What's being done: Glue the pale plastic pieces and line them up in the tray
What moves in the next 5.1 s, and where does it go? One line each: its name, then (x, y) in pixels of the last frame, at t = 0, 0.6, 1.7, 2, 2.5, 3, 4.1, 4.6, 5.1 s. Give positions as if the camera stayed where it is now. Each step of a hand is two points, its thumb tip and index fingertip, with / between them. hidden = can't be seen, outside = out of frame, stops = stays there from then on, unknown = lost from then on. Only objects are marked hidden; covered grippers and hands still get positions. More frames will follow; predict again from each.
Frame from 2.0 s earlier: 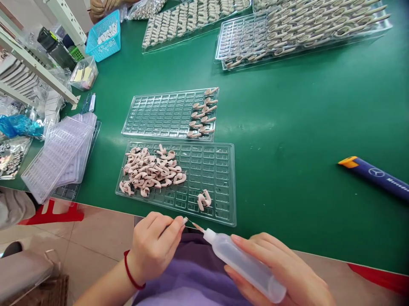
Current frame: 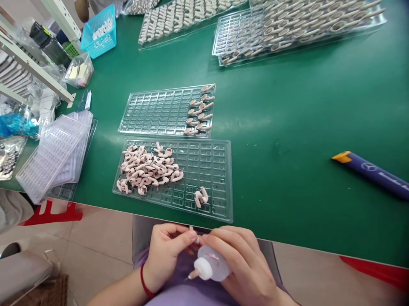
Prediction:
translucent glue bottle: (212, 263) (306, 248) (316, 212) (319, 214) (314, 213) (285, 217) (241, 260) (238, 259) (238, 260)
pale plastic piece: (194, 235) (193, 237) (191, 87) (194, 94) stops
pale plastic piece: (204, 195) (204, 195) (204, 195) (204, 195) (199, 198) (182, 209) (178, 220) stops
left hand: (200, 233)/(200, 240) (194, 241)/(197, 239) (187, 96)/(189, 94) (203, 171)/(199, 172) (193, 198)/(194, 196) (181, 212)/(183, 207) (173, 225)/(179, 220) stops
right hand: (214, 246)/(203, 241) (254, 227)/(272, 224) (273, 201)/(284, 195) (274, 201)/(286, 196) (269, 203)/(281, 195) (260, 223)/(270, 197) (234, 258)/(226, 238) (232, 257)/(225, 237) (230, 256)/(222, 235)

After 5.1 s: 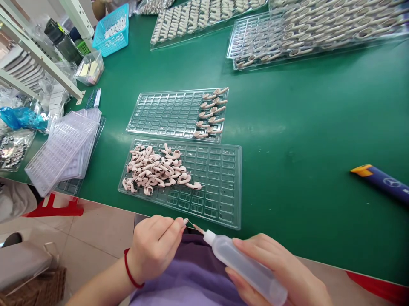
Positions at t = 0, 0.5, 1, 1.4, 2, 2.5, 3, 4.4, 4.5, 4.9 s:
translucent glue bottle: (245, 267) (235, 275) (212, 261) (211, 261) (231, 275) (270, 280) (322, 227) (282, 230) (256, 232) (262, 253)
pale plastic piece: (185, 221) (193, 238) (193, 234) (194, 234) (194, 243) (198, 245) (189, 126) stops
pale plastic piece: (195, 185) (195, 185) (195, 185) (195, 185) (195, 185) (195, 185) (195, 185) (213, 216) (222, 229) (224, 252)
left hand: (178, 225)/(185, 221) (199, 242)/(199, 247) (198, 236)/(199, 243) (200, 235)/(201, 242) (194, 248)/(196, 242) (195, 249)/(200, 246) (179, 128)/(187, 129) (213, 232)/(214, 231) (219, 248)/(220, 250) (215, 243)/(211, 239)
right hand: (237, 262)/(231, 241) (229, 261)/(222, 247) (221, 249)/(209, 249) (219, 248)/(207, 249) (222, 255)/(223, 252) (240, 256)/(256, 250) (274, 217)/(300, 206) (247, 228)/(252, 212) (230, 236)/(231, 218) (227, 247)/(229, 236)

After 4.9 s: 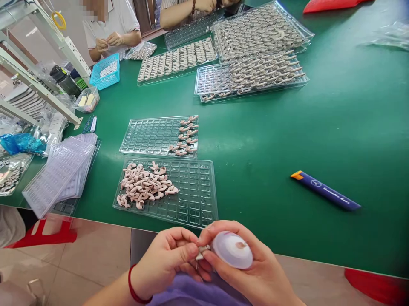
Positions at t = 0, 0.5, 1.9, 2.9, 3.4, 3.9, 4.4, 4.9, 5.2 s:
translucent glue bottle: (232, 250) (239, 248) (227, 266) (200, 270) (200, 269) (265, 242) (276, 236) stops
pale plastic piece: (203, 252) (188, 245) (177, 230) (186, 245) (186, 244) (172, 181) (173, 140) stops
left hand: (197, 245)/(197, 246) (189, 242)/(192, 247) (171, 236)/(177, 230) (190, 247)/(191, 256) (191, 246)/(191, 253) (171, 185)/(175, 186) (170, 140)/(176, 141) (168, 170)/(161, 170) (173, 178)/(170, 177)
right hand: (207, 249)/(208, 239) (227, 252)/(236, 229) (223, 265)/(215, 247) (214, 260)/(196, 253) (212, 257)/(195, 253) (242, 231)/(252, 221) (245, 222)/(260, 215) (245, 223)/(258, 216) (246, 222)/(263, 216)

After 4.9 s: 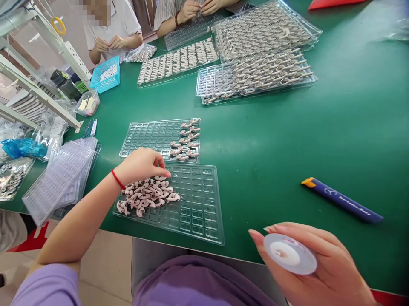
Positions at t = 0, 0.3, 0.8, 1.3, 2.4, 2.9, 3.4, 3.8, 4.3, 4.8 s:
translucent glue bottle: (289, 253) (288, 251) (220, 226) (207, 230) (241, 285) (239, 287) (238, 288) (237, 290) (210, 289) (207, 286)
pale plastic piece: hidden hidden (196, 218) (184, 223) (181, 242) (182, 242) (182, 242) (185, 258) (187, 258) (188, 257)
left hand: (170, 176)/(162, 175) (175, 184)/(171, 183) (193, 231)/(205, 224) (186, 228)/(180, 220) (175, 247)/(184, 242) (175, 247)/(183, 243) (176, 247)/(182, 242) (182, 262)/(187, 254) (192, 260)/(194, 264) (195, 259)/(196, 265)
right hand: (252, 235)/(268, 230) (254, 234)/(273, 230) (198, 227)/(201, 214) (188, 231)/(195, 221) (241, 286)/(229, 261) (237, 286)/(225, 264) (238, 283)/(222, 262) (233, 286)/(222, 261) (215, 271)/(200, 264) (210, 270)/(198, 262)

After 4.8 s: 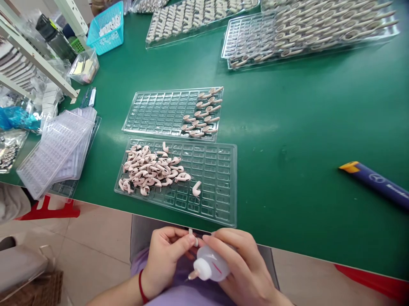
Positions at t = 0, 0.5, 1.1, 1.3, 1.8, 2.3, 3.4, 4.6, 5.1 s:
translucent glue bottle: (212, 263) (227, 272) (309, 246) (311, 246) (311, 246) (315, 240) (245, 265) hidden (211, 269)
pale plastic piece: (192, 235) (191, 238) (187, 177) (179, 120) (186, 105) (189, 109) stops
pale plastic piece: (196, 189) (196, 189) (196, 189) (196, 189) (196, 189) (197, 187) (183, 221) (184, 222) (189, 237)
left hand: (199, 238)/(199, 243) (194, 243)/(195, 242) (185, 180)/(188, 181) (177, 123)/(179, 120) (180, 105)/(187, 108) (196, 177)/(183, 181) (179, 226)/(184, 222) (179, 229)/(185, 224) (194, 236)/(199, 244)
right hand: (214, 248)/(204, 241) (219, 251)/(215, 242) (260, 225)/(286, 216) (260, 224)/(288, 217) (263, 223)/(289, 217) (269, 223)/(289, 210) (239, 262)/(238, 242) unknown

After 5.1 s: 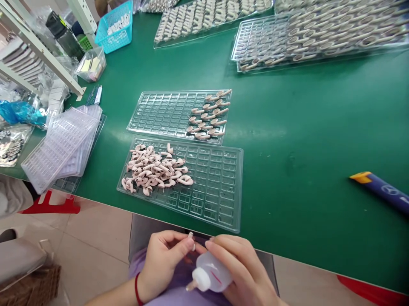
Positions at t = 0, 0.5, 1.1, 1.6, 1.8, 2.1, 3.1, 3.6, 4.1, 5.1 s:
translucent glue bottle: (212, 272) (210, 271) (229, 282) (316, 251) (317, 249) (320, 250) hidden hidden (238, 268) hidden
pale plastic piece: (191, 238) (193, 237) (193, 242) (195, 224) (181, 136) (178, 129) (180, 132) stops
pale plastic piece: hidden hidden hidden hidden hidden hidden (176, 155) (180, 225) (182, 224) (185, 238)
left hand: (196, 238)/(200, 246) (197, 234)/(200, 245) (196, 247)/(198, 243) (194, 225)/(195, 223) (176, 139)/(181, 142) (171, 127)/(178, 132) (180, 161)/(174, 160) (173, 228)/(182, 227) (172, 226)/(182, 226) (184, 240)/(187, 235)
right hand: (216, 255)/(205, 245) (213, 253)/(203, 246) (222, 258)/(218, 248) (260, 227)/(286, 223) (263, 226)/(295, 221) (267, 227)/(297, 222) unknown

